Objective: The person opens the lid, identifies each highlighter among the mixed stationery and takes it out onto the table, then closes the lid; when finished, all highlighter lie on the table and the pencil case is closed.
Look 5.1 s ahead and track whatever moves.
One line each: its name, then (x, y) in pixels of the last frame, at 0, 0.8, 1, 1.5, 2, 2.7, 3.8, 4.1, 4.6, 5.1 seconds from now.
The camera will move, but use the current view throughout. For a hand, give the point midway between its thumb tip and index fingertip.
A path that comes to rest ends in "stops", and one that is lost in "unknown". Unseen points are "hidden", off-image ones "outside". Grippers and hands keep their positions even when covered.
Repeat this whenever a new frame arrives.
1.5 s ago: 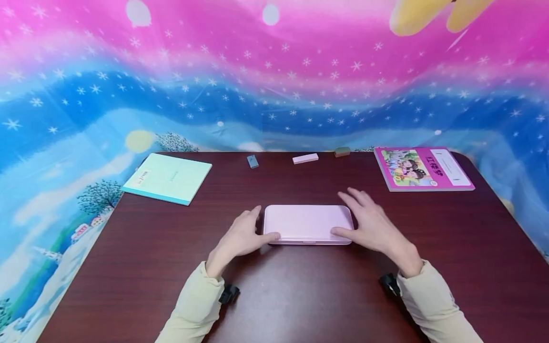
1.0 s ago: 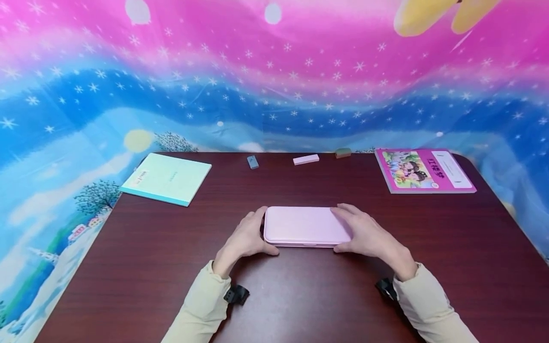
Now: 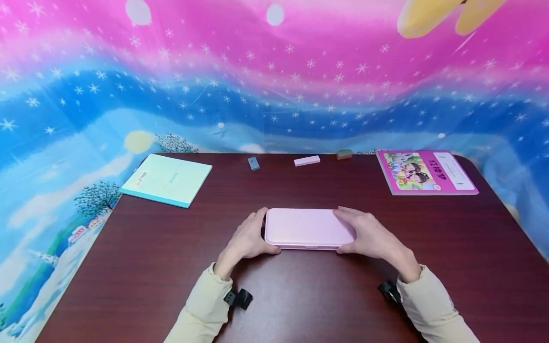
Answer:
pink pencil case: (310, 229) (312, 230) (311, 230) (311, 230) (312, 220) (311, 215) stops
right hand: (331, 230) (343, 223) (346, 222) (349, 215) (349, 199) (342, 193) (344, 184) (328, 199) (323, 220) (321, 227)

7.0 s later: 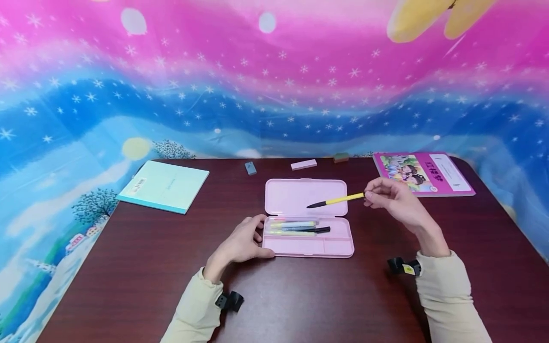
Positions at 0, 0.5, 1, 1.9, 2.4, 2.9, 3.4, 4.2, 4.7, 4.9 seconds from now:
yellow and black pen: (337, 200) (368, 193) (387, 196) (382, 208) stops
right hand: (360, 195) (394, 190) (412, 190) (403, 207) (404, 211) (402, 209) (408, 192) (343, 186) (318, 206) (314, 213)

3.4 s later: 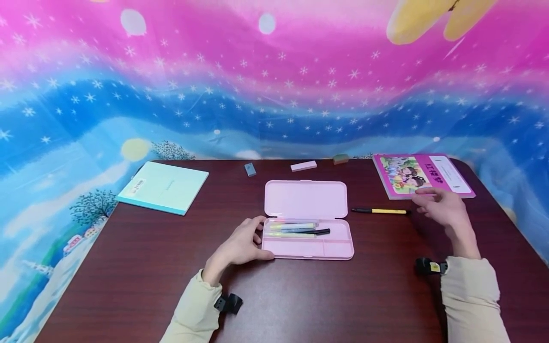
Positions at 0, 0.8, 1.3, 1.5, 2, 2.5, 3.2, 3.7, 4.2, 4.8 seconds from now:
pale yellow highlighter: (294, 235) (294, 235) (294, 235) (294, 235) (294, 235) (293, 235) (293, 235) (298, 228) (303, 224) (328, 201)
right hand: (408, 193) (342, 187) (318, 208) (314, 215) (308, 229) (307, 238) (308, 238) (314, 225) (319, 214) (340, 194)

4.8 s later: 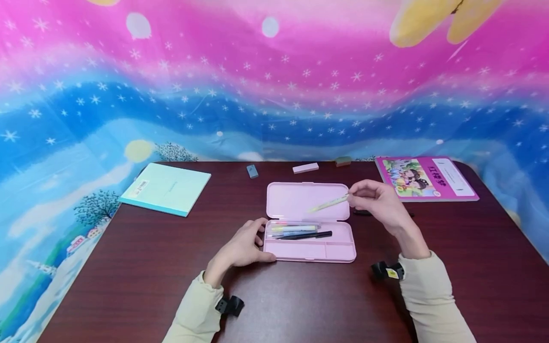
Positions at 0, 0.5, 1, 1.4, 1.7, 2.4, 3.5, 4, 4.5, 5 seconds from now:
pale yellow highlighter: (330, 203) (347, 203) (380, 208) (380, 212) (384, 214) (387, 221) (386, 222) (380, 224) stops
right hand: (342, 196) (363, 198) (399, 202) (398, 205) (405, 208) (406, 224) (404, 222) (397, 212) (353, 200) (319, 213)

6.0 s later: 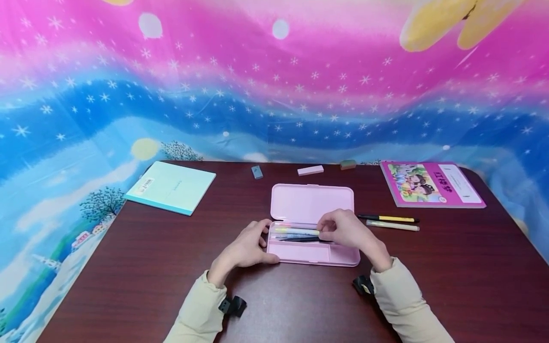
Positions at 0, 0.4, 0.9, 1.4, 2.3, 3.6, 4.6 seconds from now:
white and yellow highlighter: (298, 231) (299, 234) (303, 230) (308, 225) (330, 200) (392, 222) (396, 229)
right hand: (314, 234) (315, 238) (321, 231) (324, 220) (352, 196) (414, 219) (415, 231)

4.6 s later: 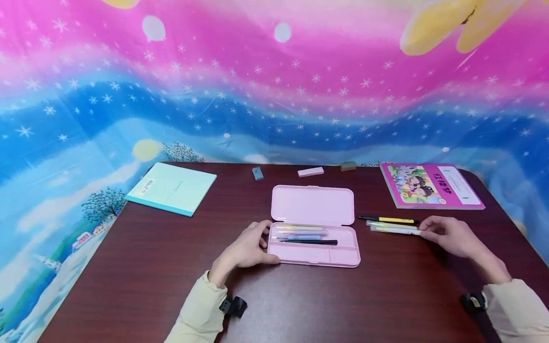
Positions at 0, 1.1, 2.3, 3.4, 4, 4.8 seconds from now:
pink-purple highlighter: (302, 232) (302, 232) (302, 232) (302, 233) (304, 232) (312, 220)
right hand: (415, 232) (395, 188) (321, 221) (318, 234) (318, 229) (324, 210)

